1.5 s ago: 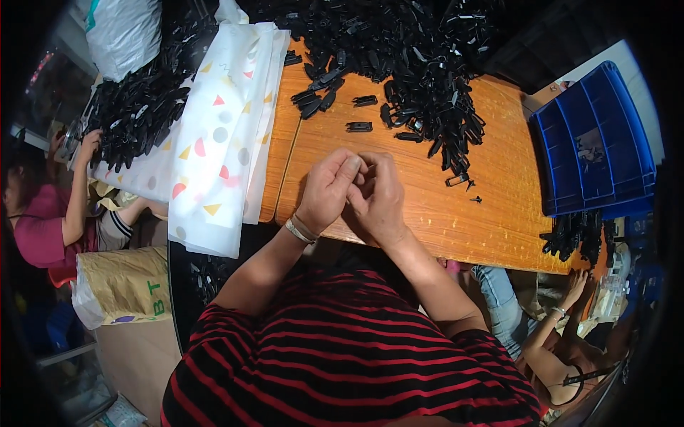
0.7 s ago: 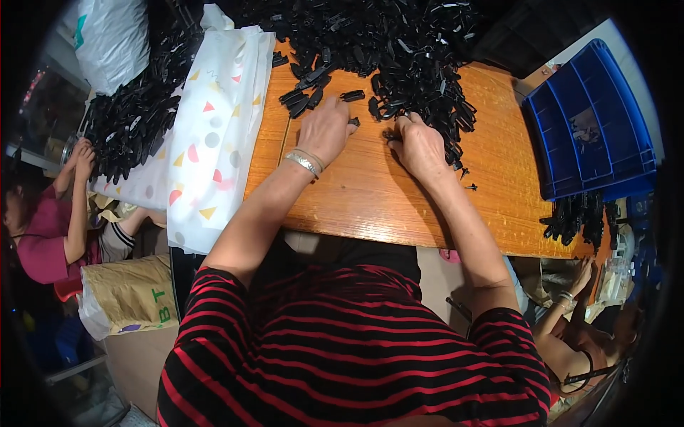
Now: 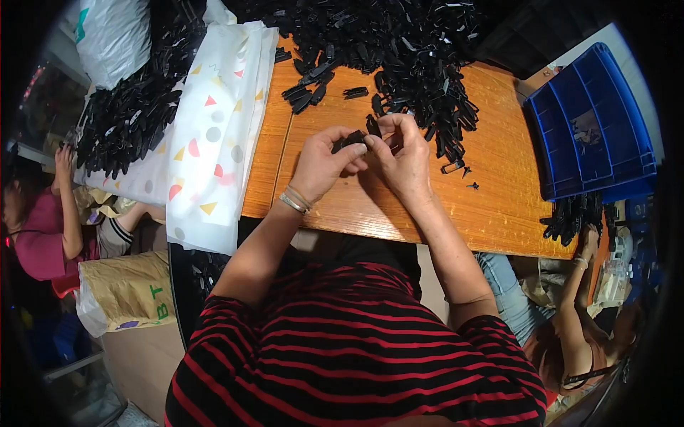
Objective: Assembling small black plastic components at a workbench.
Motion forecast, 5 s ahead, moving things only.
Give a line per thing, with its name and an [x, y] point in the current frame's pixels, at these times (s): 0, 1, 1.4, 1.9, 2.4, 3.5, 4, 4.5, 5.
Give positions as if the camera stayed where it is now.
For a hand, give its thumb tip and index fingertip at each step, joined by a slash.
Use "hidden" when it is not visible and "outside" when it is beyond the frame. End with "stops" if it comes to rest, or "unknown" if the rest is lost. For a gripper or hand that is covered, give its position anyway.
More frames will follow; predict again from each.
black plastic clip frame: [373, 126] [359, 136] [358, 150] hidden hidden hidden hidden hidden hidden
black plastic clip body: [355, 92] [355, 92] [355, 92] [355, 92] [354, 98] [339, 111] [337, 126] [337, 146] [319, 183]
black plastic clip frame: hidden hidden hidden hidden hidden [376, 152] [364, 125] [355, 147] hidden
left hand: [359, 144]/[359, 136] [349, 142]/[350, 128] [352, 148]/[357, 136] [355, 119]/[356, 132] [353, 103]/[347, 93] [338, 113]/[336, 109] [349, 130]/[349, 118] [347, 146]/[349, 125] [310, 162]/[325, 174]
right hand: [371, 136]/[380, 124] [364, 146]/[365, 129] [354, 159]/[362, 139] [356, 147]/[365, 137] [367, 110]/[374, 104] [383, 156]/[389, 149] [364, 136]/[369, 123] [352, 157]/[362, 135] [309, 195]/[319, 158]

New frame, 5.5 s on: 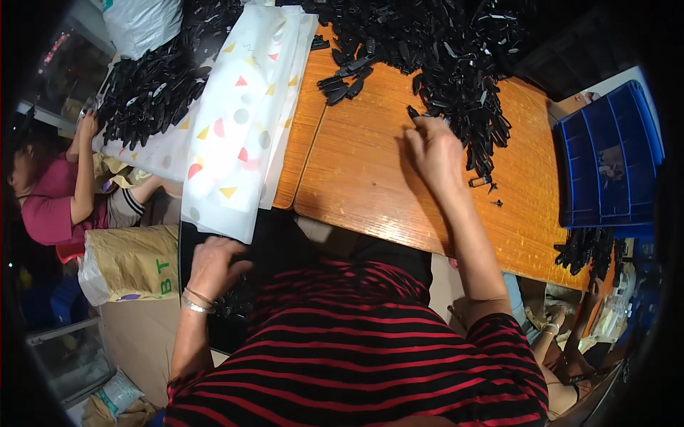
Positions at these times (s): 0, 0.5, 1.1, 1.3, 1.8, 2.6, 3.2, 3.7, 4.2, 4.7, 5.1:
black plastic clip frame: [414, 113] [399, 134] [371, 127] [373, 131] [374, 138] [376, 149] hidden hidden hidden hidden hidden
black plastic clip body: [336, 96] [340, 94] [359, 125] [359, 129] [362, 131] [365, 142] hidden hidden hidden hidden hidden
black plastic clip body: [354, 89] [354, 89] [354, 89] [354, 89] [354, 89] [354, 89] [354, 89] [365, 95] [362, 108] [353, 115] [355, 113]
black plastic clip frame: hidden hidden hidden hidden hidden hidden hidden hidden [409, 121] [419, 128] [423, 145]
left hand: [252, 262]/[247, 251] [337, 102]/[327, 97] [355, 131]/[357, 122] [358, 136]/[358, 118] [360, 136]/[366, 125] [368, 148]/[374, 130] [372, 138]/[385, 149] [362, 96]/[365, 89] [354, 108]/[360, 97] [353, 120]/[352, 109] [350, 121]/[350, 108]
right hand: [408, 133]/[415, 124] [403, 143]/[411, 138] [372, 133]/[376, 124] [369, 142]/[374, 132] [376, 148]/[380, 135] [370, 156]/[377, 140] [357, 163]/[371, 137] [445, 117]/[451, 96] [420, 128]/[424, 114] [416, 132]/[424, 124] [426, 154]/[433, 143]

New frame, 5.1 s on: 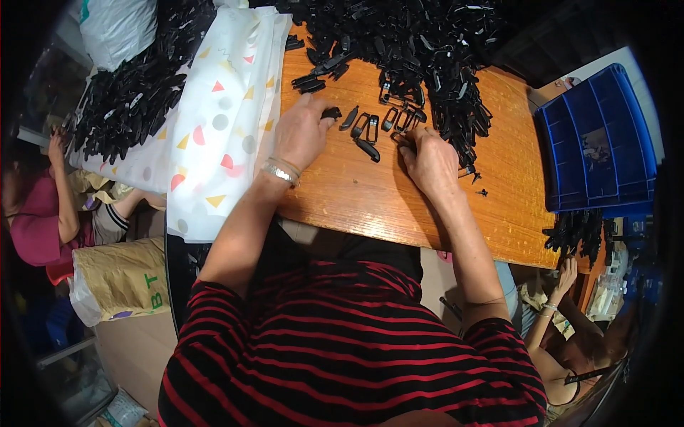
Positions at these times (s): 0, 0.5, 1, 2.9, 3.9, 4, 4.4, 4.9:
black plastic clip body: [331, 112] [348, 126] [347, 143] hidden hidden hidden hidden hidden
black plastic clip frame: [402, 139] [366, 128] [362, 149] hidden hidden hidden hidden hidden
black plastic clip frame: [367, 148] hidden hidden [354, 139] [348, 140] [347, 139] [353, 135] [349, 140]
black plastic clip body: [311, 86] [311, 86] [311, 86] [315, 112] [332, 122] [328, 124] [333, 130] [333, 137]
left hand: [327, 120]/[326, 107] [354, 131]/[354, 115] [347, 138]/[355, 133] [312, 119]/[307, 101] [323, 125]/[334, 118] [320, 124]/[330, 117] [328, 134]/[339, 118] [342, 146]/[347, 121]
right hand: [406, 148]/[412, 137] [370, 139]/[374, 125] [351, 158]/[367, 131] [353, 152]/[360, 135] [339, 145]/[348, 126] [341, 146]/[349, 125] [348, 143]/[350, 123] [344, 152]/[351, 129]

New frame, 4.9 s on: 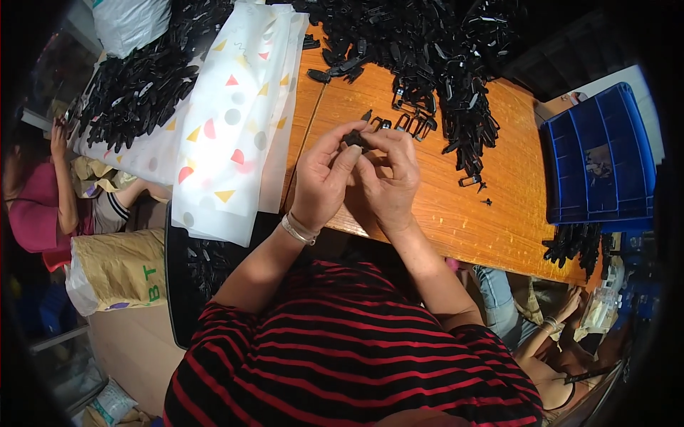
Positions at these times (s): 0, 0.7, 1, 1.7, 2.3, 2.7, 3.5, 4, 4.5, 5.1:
black plastic clip frame: [366, 116] [366, 116] [363, 124] [327, 149] [358, 119] [358, 127] hidden hidden hidden hidden
black plastic clip body: [318, 76] [318, 76] [320, 76] [318, 87] [340, 115] [340, 122] hidden hidden hidden hidden
black plastic clip frame: [375, 124] [375, 124] [375, 124] [375, 124] hidden hidden hidden [365, 133] [364, 139] [363, 141]
left hand: [358, 149]/[364, 124] [344, 143]/[352, 155] [324, 81]/[320, 80] [328, 91]/[323, 85] [344, 119]/[344, 106] [346, 129]/[348, 116] [347, 84]/[340, 95] [338, 93]/[326, 91] [347, 90]/[333, 81] [348, 91]/[338, 83]
right hand: [358, 154]/[368, 133] [326, 173]/[335, 141] [368, 124]/[382, 128] [335, 150]/[339, 140] [359, 125]/[366, 115] [354, 136]/[359, 122] [359, 137]/[368, 120] [363, 138]/[372, 130] [369, 148]/[375, 136] [367, 148]/[375, 139]

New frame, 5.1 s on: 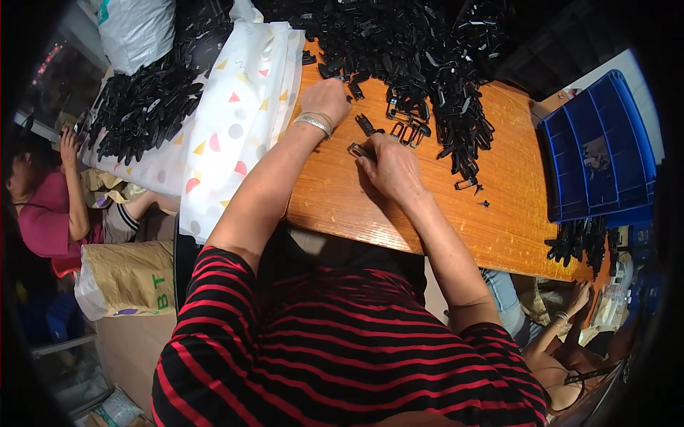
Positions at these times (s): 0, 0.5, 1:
black plastic clip frame: [358, 151] [371, 126] [364, 129]
left hand: [344, 103]/[335, 95] [350, 119]/[350, 113] [353, 133]/[354, 119]
right hand: [363, 157]/[371, 148] [374, 136]/[379, 127] [363, 140]/[370, 129]

